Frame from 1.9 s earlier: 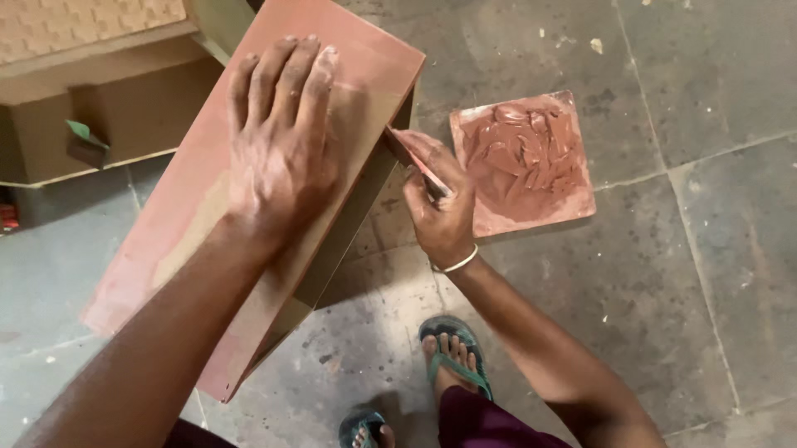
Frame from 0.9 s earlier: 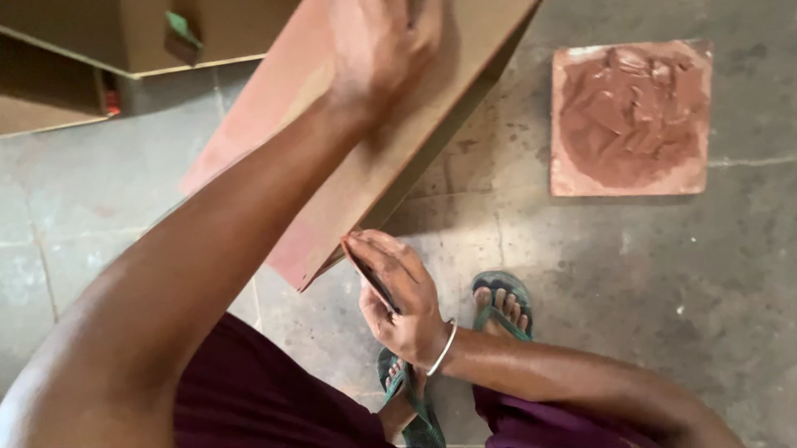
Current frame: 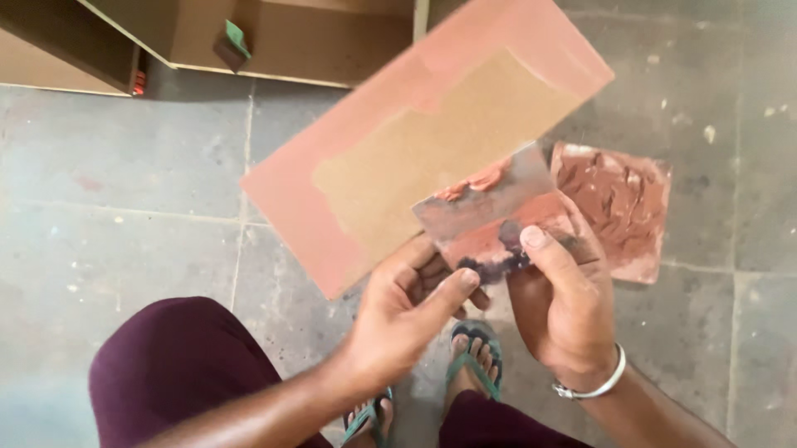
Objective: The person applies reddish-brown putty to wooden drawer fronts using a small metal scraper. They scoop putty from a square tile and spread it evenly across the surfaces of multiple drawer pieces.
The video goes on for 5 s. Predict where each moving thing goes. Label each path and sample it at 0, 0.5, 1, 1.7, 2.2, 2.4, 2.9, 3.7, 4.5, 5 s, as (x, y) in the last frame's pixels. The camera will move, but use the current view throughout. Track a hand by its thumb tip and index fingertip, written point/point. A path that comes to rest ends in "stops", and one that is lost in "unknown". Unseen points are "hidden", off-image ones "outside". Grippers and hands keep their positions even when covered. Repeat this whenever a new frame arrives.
small metal putty scraper: (492, 218) (361, 200) (283, 195) (217, 182) (225, 203) (295, 328) (306, 307) (193, 217) (264, 285) (223, 265)
left hand: (461, 269)/(475, 253) (318, 212)/(351, 183) (242, 219)/(258, 194) (211, 221)/(212, 202) (192, 239)/(205, 195) (250, 307)/(283, 264) (261, 294)/(295, 254) (173, 258)/(183, 205) (212, 286)/(247, 236) (187, 282)/(214, 225)
right hand: (540, 225)/(537, 185) (387, 212)/(363, 163) (296, 233)/(284, 206) (362, 265)/(298, 259) (373, 231)/(316, 247) (344, 254)/(290, 248) (352, 236)/(291, 256) (323, 189)/(278, 182) (305, 208)/(248, 188) (308, 216)/(248, 229)

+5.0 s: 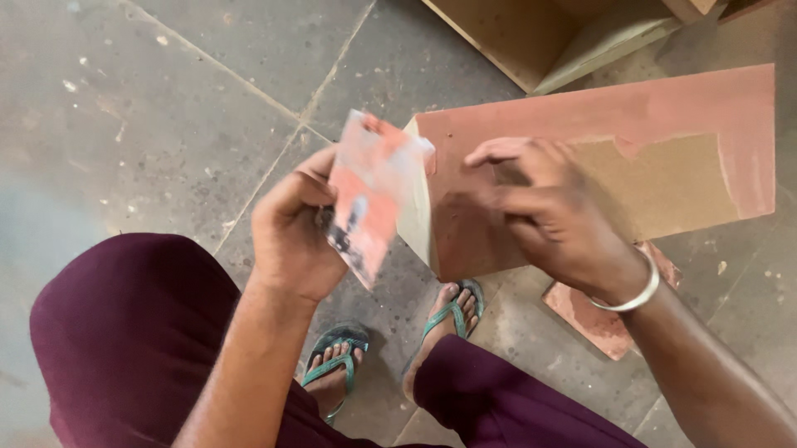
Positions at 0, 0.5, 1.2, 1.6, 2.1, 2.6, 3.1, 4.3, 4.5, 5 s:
small metal putty scraper: (371, 197) (488, 308) (748, 258) (733, 249) (727, 247) (725, 251) (718, 255) (714, 254) (713, 244) (701, 227)
left hand: (324, 195)/(380, 149) (447, 260)/(503, 243) (699, 237)/(750, 233) (680, 234)/(724, 235) (677, 235)/(714, 233) (674, 231)/(717, 233) (678, 228)/(710, 230) (671, 226)/(707, 223) (668, 222)/(700, 222) (661, 214)/(696, 204)
right hand: (500, 201)/(445, 184) (598, 292)/(558, 273) (787, 205)/(789, 169) (791, 199)/outside (785, 206)/(782, 157) outside/(781, 176) (782, 148)/(776, 111) outside outside/(796, 213) (793, 146)/(791, 103)

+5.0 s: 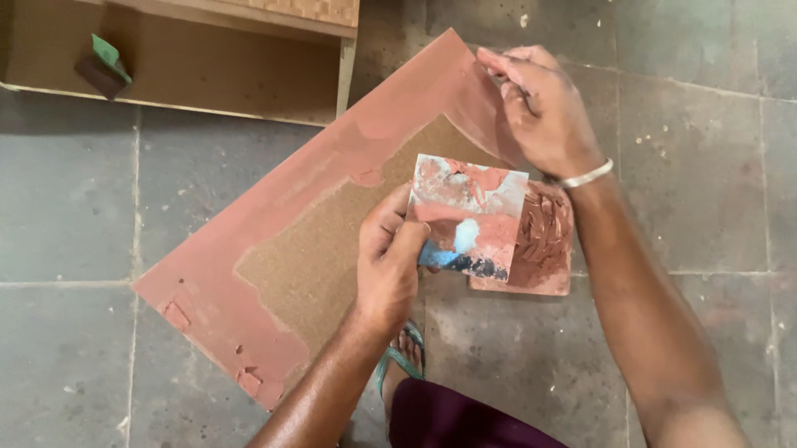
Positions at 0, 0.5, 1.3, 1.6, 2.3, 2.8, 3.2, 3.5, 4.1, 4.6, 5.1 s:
wooden drawer with putty-bordered front: (339, 220) (339, 220) (339, 220) (344, 216) (541, 47) outside (522, 30) stops
small metal putty scraper: (466, 218) (468, 218) (350, 219) (79, 203) (350, 141) (334, 185) (420, 57) (562, 141) (398, 190) (547, 224) (517, 253)
wooden drawer with smooth tan front: hidden hidden hidden hidden hidden outside outside outside hidden hidden (248, 266)
left hand: (425, 228)/(451, 198) (422, 227)/(447, 198) (342, 266)/(314, 259) (48, 264)/(49, 202) (266, 191)/(281, 102) (290, 206)/(303, 160) (407, 111)/(398, 84) outside unknown
right hand: (512, 84)/(482, 51) (525, 87)/(490, 57) (557, 156)/(560, 147) (475, 217)/(410, 190) (655, 49)/(620, 6) outside (513, 94)/(454, 81) (535, 160)/(531, 137) (505, 193)/(496, 178) (562, 214)/(546, 201) (505, 252)/(505, 255)

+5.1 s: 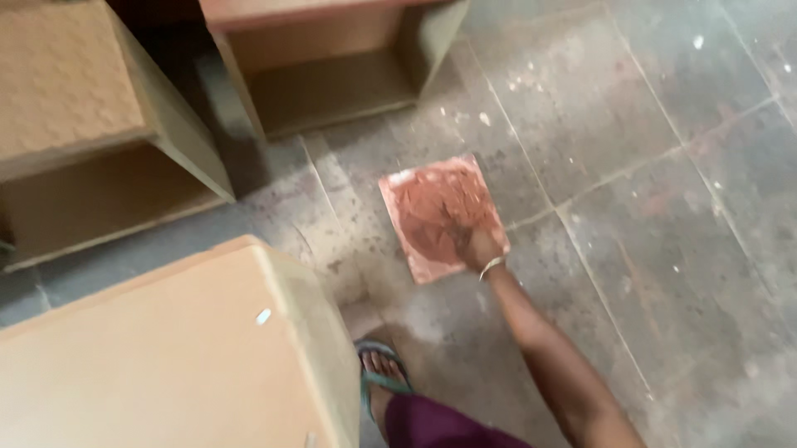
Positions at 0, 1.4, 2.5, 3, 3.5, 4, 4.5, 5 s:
small metal putty scraper: (461, 230) (427, 210) (443, 214) (456, 205) (332, 311) (319, 272) (313, 328) (312, 275)
wooden drawer with smooth tan front: (168, 367) (207, 323) (117, 322) (117, 322) (117, 322) (85, 344) (103, 338) (90, 334)
left hand: (191, 374)/(179, 350) outside (311, 262)/(290, 223) (295, 248)/(291, 221) (249, 236)/(240, 204) (227, 223)/(205, 199) (222, 214)/(207, 193) (238, 218)/(232, 206)
right hand: (449, 235)/(452, 237) (432, 214)/(421, 204) (443, 231)/(447, 228) (450, 207)/(451, 197) (365, 324)/(307, 338) (356, 297)/(318, 272) (339, 339)/(309, 327) (348, 296)/(322, 279)

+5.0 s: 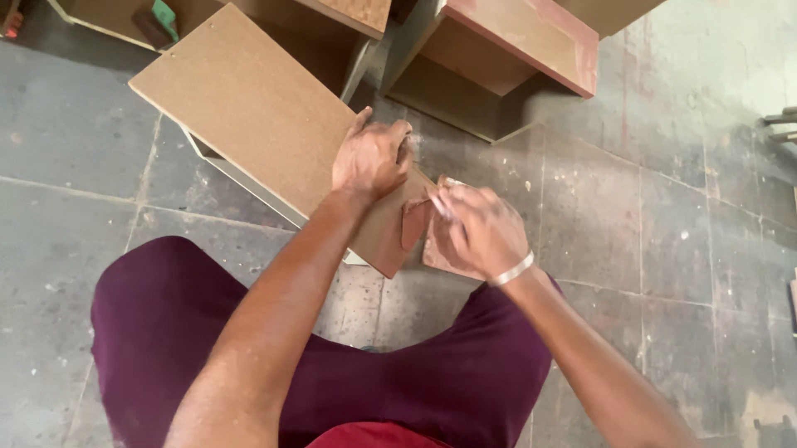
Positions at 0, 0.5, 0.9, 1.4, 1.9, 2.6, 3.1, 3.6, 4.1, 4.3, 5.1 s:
small metal putty scraper: (438, 204) (437, 221) (414, 272) (419, 277) (392, 279) (515, 205) (500, 173) (466, 190) (460, 217) (474, 181) (466, 231)
wooden drawer with smooth tan front: (284, 141) (284, 132) (282, 132) (286, 133) (285, 142) (347, 154) (341, 231) (321, 196) (317, 198) (316, 201) (321, 196)
left hand: (406, 143)/(404, 135) (410, 137)/(408, 127) (409, 133)/(405, 125) (411, 130)/(407, 129) (384, 106)/(383, 89) (334, 141)/(319, 107) (363, 175)/(371, 163) (397, 124)/(373, 139) (398, 126)/(375, 136) stops
right hand: (454, 231)/(440, 212) (448, 236)/(430, 224) (428, 272)/(420, 267) (439, 279)/(412, 256) (404, 286)/(397, 273) (518, 212)/(514, 174) (508, 177)/(495, 156) (480, 211)/(475, 192) (475, 219)/(455, 208) (484, 184)/(464, 169) (475, 229)/(454, 213)

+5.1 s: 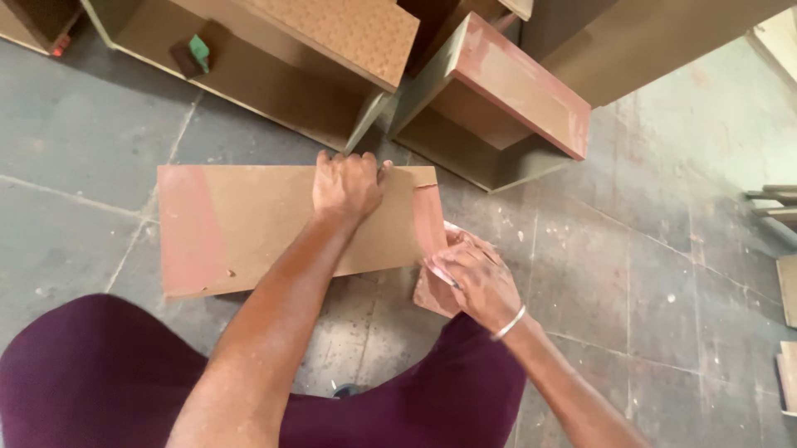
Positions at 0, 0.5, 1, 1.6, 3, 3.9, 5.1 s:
small metal putty scraper: (441, 271) (430, 222) (480, 277) (447, 165) (401, 256) (406, 213) (373, 355)
wooden drawer with smooth tan front: (301, 227) (298, 213) (307, 249) (350, 243) (349, 250) (353, 247) (351, 240)
left hand: (386, 163)/(365, 171) (386, 153)/(364, 164) (400, 184)/(357, 178) (331, 153)/(311, 160) (358, 173)/(352, 134) (359, 178)/(358, 140) (346, 176)/(345, 139)
right hand: (450, 270)/(430, 253) (445, 228)/(421, 219) (482, 276)/(478, 259) (448, 177)/(447, 160) (417, 259)/(399, 246) (419, 217)/(411, 209) (391, 359)/(377, 336)

